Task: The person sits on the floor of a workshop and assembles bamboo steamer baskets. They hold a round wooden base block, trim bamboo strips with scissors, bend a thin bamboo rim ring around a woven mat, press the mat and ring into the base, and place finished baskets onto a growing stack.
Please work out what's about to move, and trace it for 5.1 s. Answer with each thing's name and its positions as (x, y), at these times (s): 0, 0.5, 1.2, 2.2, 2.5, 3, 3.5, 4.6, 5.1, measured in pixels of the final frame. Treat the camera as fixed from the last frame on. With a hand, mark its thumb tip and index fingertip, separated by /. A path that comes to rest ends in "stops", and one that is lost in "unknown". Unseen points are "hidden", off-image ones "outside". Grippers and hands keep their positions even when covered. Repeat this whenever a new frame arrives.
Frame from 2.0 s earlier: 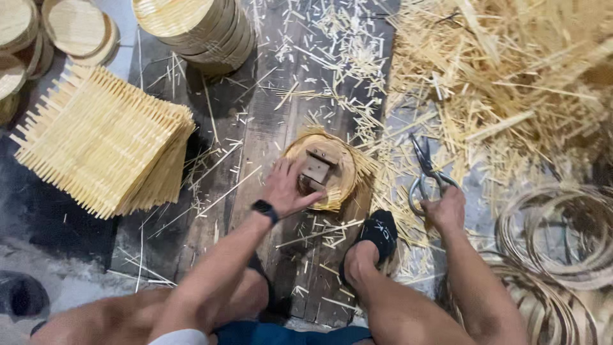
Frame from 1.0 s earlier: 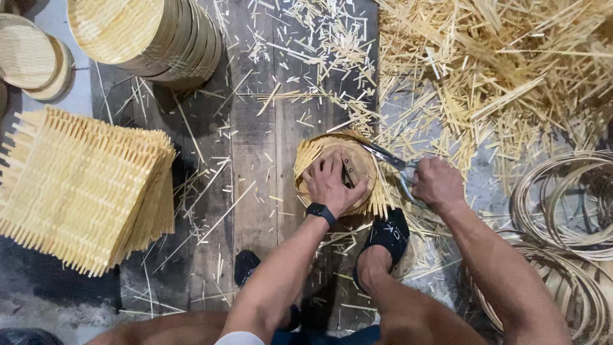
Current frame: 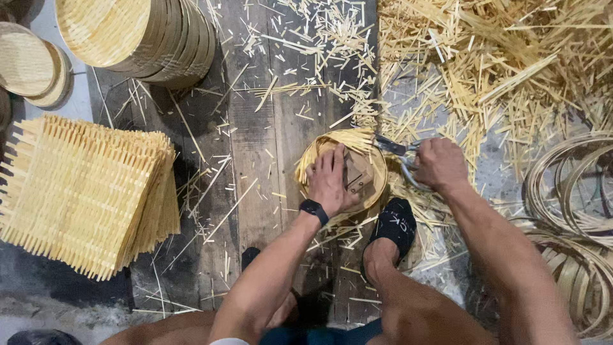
large metal scissors: (400, 151) (402, 155) (394, 150) (394, 151) (399, 152) (394, 149) (392, 149) (458, 143) (457, 149)
round woven bamboo basket tray: (343, 175) (342, 176) (339, 176) (340, 173) (339, 174) (346, 172) (344, 174) (339, 179) (339, 187)
left hand: (358, 197)/(339, 143) (341, 206)/(351, 153) (347, 198)/(337, 146) (362, 191)/(343, 157) (348, 202)/(353, 168) (369, 190)/(337, 146) (353, 207)/(360, 155) (336, 140)/(328, 130) (350, 145)/(339, 140)
right hand: (413, 160)/(427, 148) (412, 160)/(425, 147) (405, 165)/(418, 157) (404, 164)/(420, 145) (408, 162)/(421, 147) (406, 163)/(423, 147) (413, 163)/(425, 153) (441, 180)/(474, 158) (369, 164)/(374, 165)

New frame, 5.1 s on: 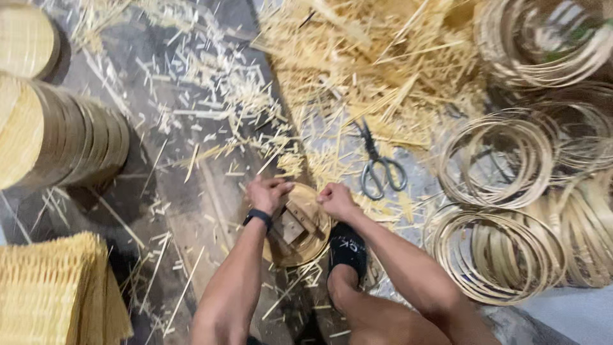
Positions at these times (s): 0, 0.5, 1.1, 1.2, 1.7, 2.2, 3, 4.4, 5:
round wooden base block: (295, 225) (287, 227) (286, 220) (290, 217) (287, 207) (297, 203) (345, 207) (322, 206) (291, 210)
round woven bamboo basket tray: (296, 225) (288, 229) (287, 221) (291, 218) (286, 209) (286, 204) (252, 209) outside outside
woven bamboo mat: (40, 302) (40, 302) (40, 302) (40, 302) (40, 302) (40, 302) (40, 302) (40, 302) outside
left hand: (293, 183)/(283, 181) (259, 205)/(255, 201) (264, 240)/(267, 235) (271, 237)/(273, 235) (290, 237)/(294, 236) (284, 220)/(272, 201) (283, 217)/(269, 211) (222, 179)/(224, 175) (126, 279)/(53, 267)
right hand: (316, 194)/(321, 194) (314, 214)/(317, 211) (314, 219)/(318, 226) (318, 219)/(326, 228) (320, 223)/(319, 227) (295, 217)/(314, 178) (368, 213)/(355, 193) (358, 188)/(336, 180) (328, 203)/(324, 210)

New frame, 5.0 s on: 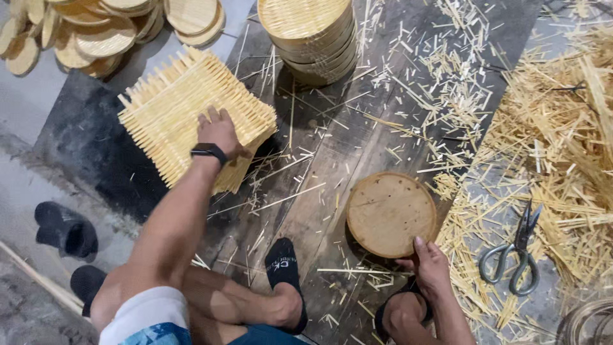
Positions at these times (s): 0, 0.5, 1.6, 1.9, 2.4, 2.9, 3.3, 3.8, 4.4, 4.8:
woven bamboo mat: (196, 117) (238, 80) (387, 196) (389, 205) stops
bamboo rim ring: hidden hidden hidden hidden (607, 342) (610, 341) (612, 317) outside outside (422, 269)
thin bamboo hoop: hidden hidden hidden hidden hidden hidden (571, 318) (508, 286) (513, 287) (517, 288)
left hand: (250, 153)/(227, 107) (274, 137)/(279, 111) (317, 176)/(313, 165) (295, 156)/(285, 143) (284, 146)/(273, 134) (297, 144)/(287, 129) (299, 148)/(289, 132) (447, 231)/(453, 210) (434, 204)/(426, 263) (402, 183)/(408, 211)
right hand: (420, 238)/(409, 240) (455, 232)/(441, 225) (557, 306)/(591, 319) (553, 344)/(563, 344) outside outside outside (565, 310)/(570, 325) (422, 275)/(438, 269) (457, 224)/(470, 211)

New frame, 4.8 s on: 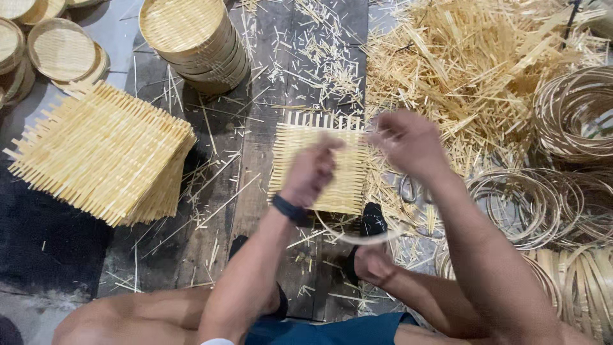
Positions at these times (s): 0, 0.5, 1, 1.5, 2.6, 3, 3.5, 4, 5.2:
bamboo rim ring: (358, 192) (337, 178) (333, 180) (320, 171) (320, 172) (321, 174) (328, 175) (323, 180) (315, 168)
left hand: (320, 134)/(334, 156) (280, 127)/(281, 148) (290, 132)/(285, 150) (283, 161)/(281, 157) (284, 166)/(280, 164) (288, 165)/(281, 162) (318, 138)/(320, 137) (319, 138)/(315, 145) (307, 190)/(309, 183)
right hand: (365, 143)/(371, 132) (402, 124)/(382, 140) (390, 133)/(389, 155) (359, 165)/(363, 162) (358, 168)/(362, 164) (348, 172)/(357, 161) (299, 215)/(302, 181) (332, 140)/(331, 142) (399, 225)/(408, 217)

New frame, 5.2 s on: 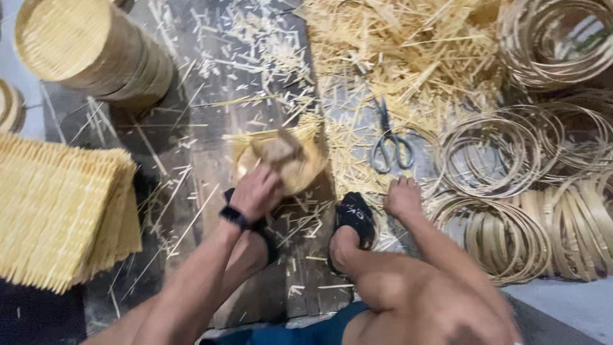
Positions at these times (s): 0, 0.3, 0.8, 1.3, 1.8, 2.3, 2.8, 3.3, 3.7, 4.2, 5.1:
large metal scissors: (388, 137) (388, 137) (387, 135) (396, 164) (352, 157) (350, 153) (341, 149) (348, 150) (345, 150) (339, 148) (331, 152)
round wooden base block: (280, 157) (280, 173) (286, 148) (286, 156) (296, 161) (296, 163) (298, 164) (298, 166) (295, 169) stops
woven bamboo mat: (280, 163) (274, 178) (277, 162) (287, 168) (300, 171) (298, 175) stops
bamboo rim ring: (280, 165) (274, 179) (278, 163) (287, 169) (299, 171) (298, 175) stops
thin bamboo hoop: (407, 163) (470, 166) hidden hidden hidden hidden hidden hidden hidden hidden hidden
left hand: (277, 189)/(276, 182) (280, 208)/(258, 180) (301, 184)/(284, 150) (307, 186)/(279, 152) (312, 194)/(290, 148) (302, 204)/(299, 150) (316, 188)/(281, 148) (303, 202)/(300, 152) (318, 197)/(303, 160) (311, 205)/(318, 173) (309, 187)/(287, 153)
right hand: (384, 197)/(391, 186) (428, 203)/(422, 195) (376, 157)/(398, 143) (388, 182)/(395, 181) (360, 167)/(373, 162) (358, 161)/(367, 148) (356, 164)/(369, 153) (358, 159)/(365, 150) (353, 158)/(361, 147) (350, 157)/(358, 144) (347, 165)/(356, 147)

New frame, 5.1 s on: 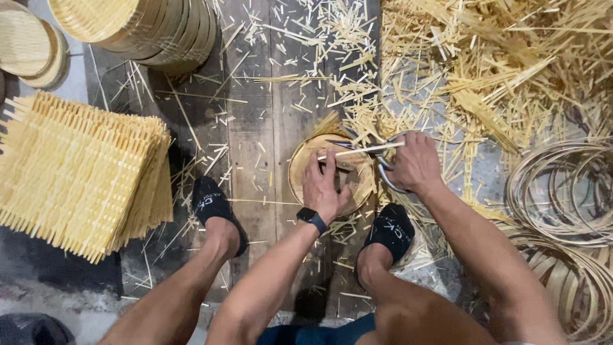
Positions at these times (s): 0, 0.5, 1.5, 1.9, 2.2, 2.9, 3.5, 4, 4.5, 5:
large metal scissors: (377, 152) (390, 153) (422, 139) (441, 151) stops
round wooden base block: (333, 173) (332, 176) (330, 174) (335, 184) (335, 184) (336, 198) (338, 179) (336, 179) (346, 189) (363, 181)
woven bamboo mat: (332, 174) (331, 177) (329, 174) (327, 179) (336, 190) (330, 192) (335, 173) (334, 172) (337, 163) (356, 156)
bamboo rim ring: (332, 174) (331, 177) (329, 174) (327, 179) (336, 190) (330, 192) (335, 173) (334, 172) (337, 163) (356, 156)
left hand: (345, 186)/(328, 147) (337, 199)/(347, 156) (346, 195)/(351, 165) (336, 117)/(316, 96) (352, 150)/(345, 145) (305, 166)/(298, 165) (314, 193)/(321, 192) (316, 191)/(319, 191) (311, 174)/(307, 165) (340, 155)/(339, 143)
right hand: (392, 165)/(407, 147) (402, 160)/(414, 156) (423, 150)/(438, 151) (407, 175)/(423, 169) (363, 176)/(367, 174) (365, 188)/(366, 187) (371, 187)/(367, 193) (369, 185)/(365, 189) (359, 179)/(371, 159) (354, 178)/(367, 161)

